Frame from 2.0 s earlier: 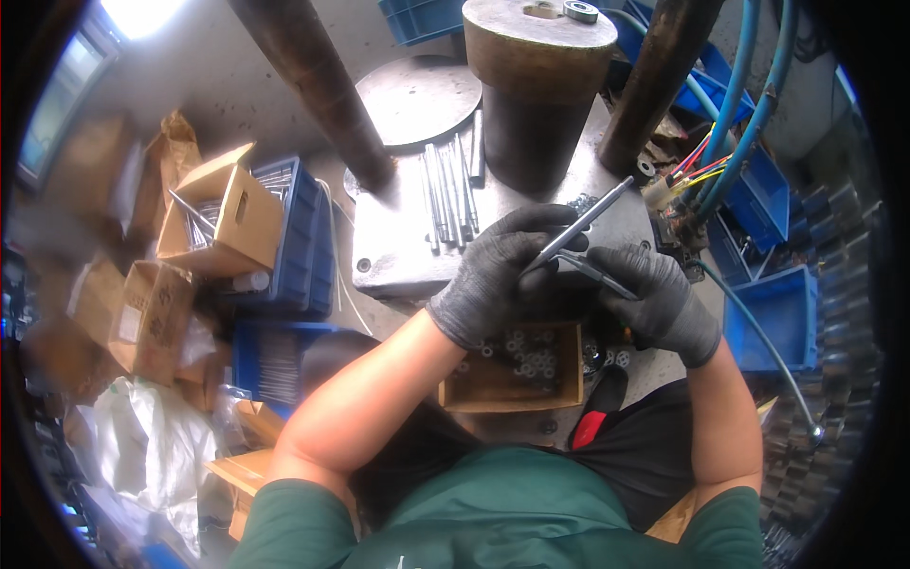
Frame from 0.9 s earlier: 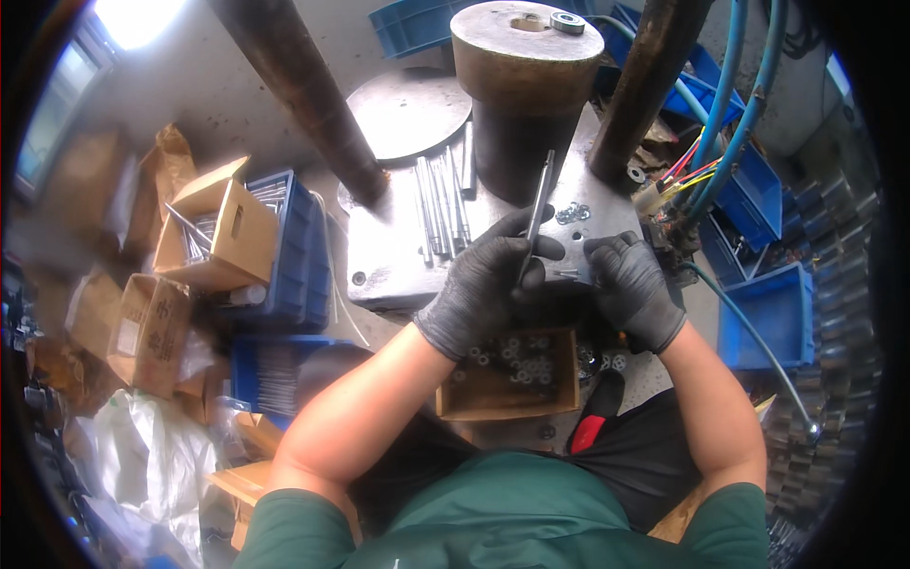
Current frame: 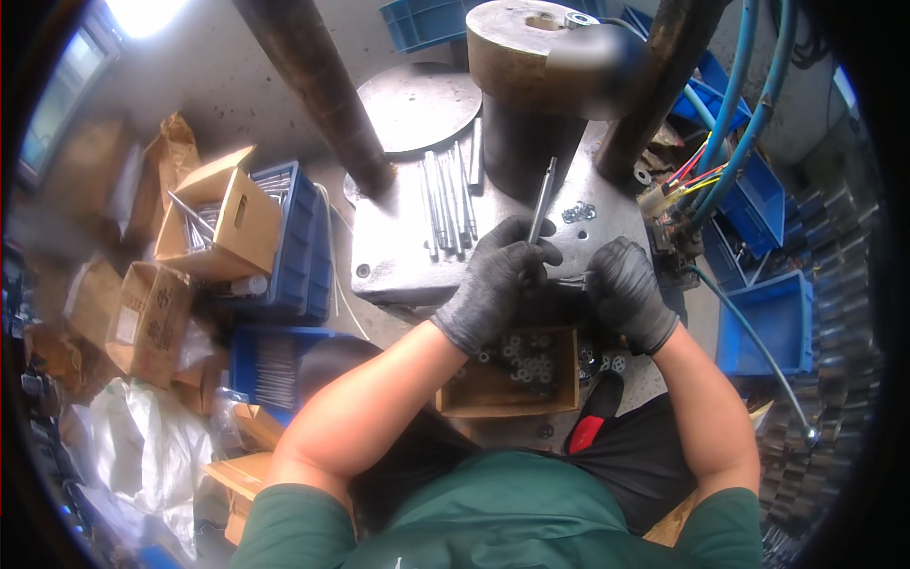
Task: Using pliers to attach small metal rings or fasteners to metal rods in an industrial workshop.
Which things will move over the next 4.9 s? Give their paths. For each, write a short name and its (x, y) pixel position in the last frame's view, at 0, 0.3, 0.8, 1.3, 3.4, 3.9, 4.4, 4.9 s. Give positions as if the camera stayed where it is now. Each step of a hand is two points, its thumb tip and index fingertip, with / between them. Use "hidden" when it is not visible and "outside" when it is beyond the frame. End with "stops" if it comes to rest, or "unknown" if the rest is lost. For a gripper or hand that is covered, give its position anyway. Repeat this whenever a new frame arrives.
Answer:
metal pliers: (583, 282) (631, 247) (616, 260) (589, 265) (611, 288) (612, 265) (616, 226) (599, 205)
steel rod: (540, 213) (548, 221) (547, 220) (517, 211) (570, 269) (485, 210) (383, 208) (392, 189)
left hand: (541, 252)/(547, 226) (557, 258)/(556, 242) (563, 247)/(567, 251) (543, 240)/(534, 237) (563, 261)/(577, 263) (490, 233)/(493, 221) (387, 225)/(389, 210) (429, 213)/(421, 195)
right hand: (590, 279)/(596, 272) (596, 270)/(601, 261) (601, 270)/(587, 238) (615, 285)/(595, 243) (621, 309)/(602, 271) (615, 303)/(601, 276) (614, 254)/(608, 232) (597, 214)/(599, 202)

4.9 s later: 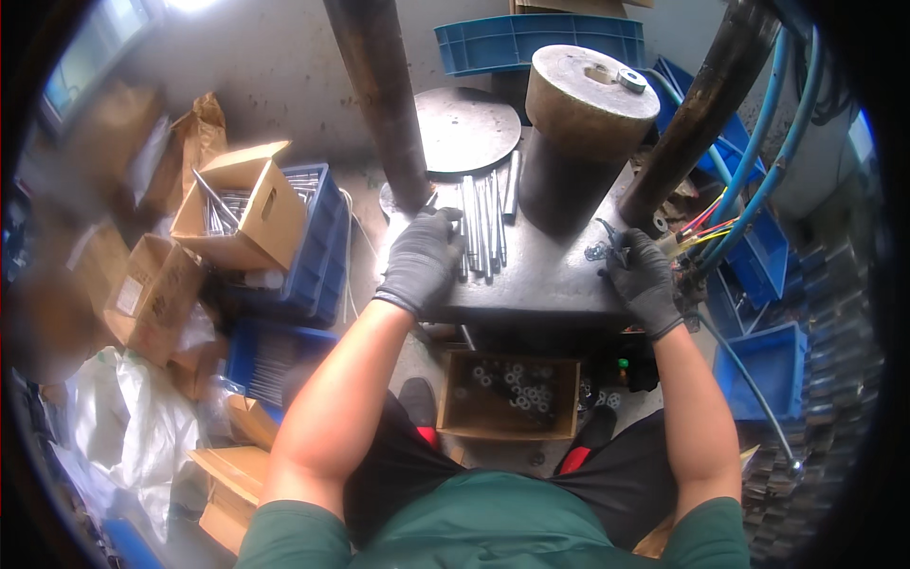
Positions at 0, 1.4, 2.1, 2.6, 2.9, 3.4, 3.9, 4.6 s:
metal pliers: (617, 246) (652, 228) (632, 275) (611, 285) (603, 286) (603, 291) (643, 281) (634, 300)
steel rod: (428, 206) (413, 235) stops
steel rod: (462, 235) (492, 220) (575, 266) (534, 250) (532, 248) (539, 246) (572, 263) (600, 267)
left hand: (460, 234)/(453, 216) (502, 217)/(510, 201) (601, 289)/(594, 292) (556, 258)/(561, 270) (554, 260)/(557, 270) (558, 261)/(559, 273) (557, 276)/(561, 253) (579, 289)/(585, 269)
right hand: (614, 254)/(617, 243) (637, 251)/(638, 224) (602, 298)/(612, 248) (627, 314)/(618, 264) (630, 308)/(613, 271) (629, 303)/(610, 273) (642, 302)/(639, 265) (633, 330)/(622, 294)

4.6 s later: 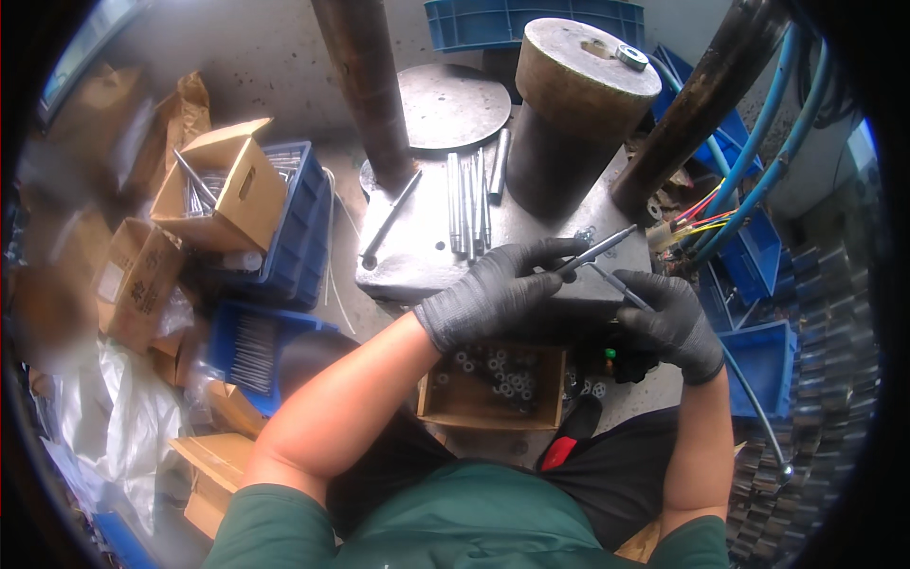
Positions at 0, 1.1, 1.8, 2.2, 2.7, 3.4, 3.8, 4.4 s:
metal pliers: (624, 290) (584, 306) (634, 295) (608, 294) (601, 307) (617, 287) (594, 292) (594, 296)
steel rod: (590, 253) (579, 258) (563, 253) (547, 251) (545, 240) (558, 251) (527, 233) (535, 235)
left hand: (566, 276)/(574, 255) (544, 276)/(572, 255) (536, 248)/(563, 246) (536, 252)/(562, 242) (550, 271)/(560, 249) (576, 277)/(575, 286) (549, 258)/(544, 267) (554, 263)/(548, 273)
right hand: (623, 322)/(612, 282) (592, 333)/(576, 282) (628, 318)/(628, 294) (612, 311)/(615, 285) (611, 304)/(613, 296) (601, 314)/(598, 276) (618, 315)/(605, 274) (619, 309)/(602, 277)

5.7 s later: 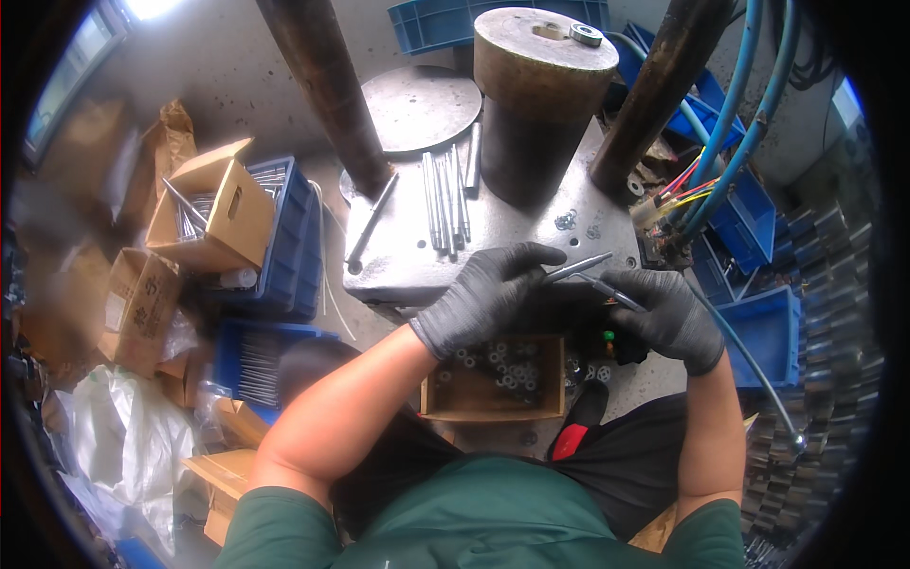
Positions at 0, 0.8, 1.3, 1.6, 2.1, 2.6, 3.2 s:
metal pliers: (611, 292) (599, 298) (605, 272) (634, 226) (618, 231) (615, 230) (610, 276)
steel rod: (569, 270) (561, 284) (470, 212) (400, 196) (391, 188) (368, 215) (368, 215)
steel rod: hidden hidden hidden hidden hidden (431, 190) (462, 199)
left hand: (550, 273)/(558, 257) (556, 270)/(568, 275) (473, 238)/(471, 217) (394, 224)/(406, 200) (430, 211)/(414, 185) (444, 216)/(422, 180) (458, 213)/(470, 202)
right hand: (620, 317)/(607, 280) (607, 317)/(593, 273) (608, 310)/(592, 277) (628, 260)/(623, 240) (611, 239)/(613, 225) (621, 239)/(622, 225) (620, 283)/(621, 273)

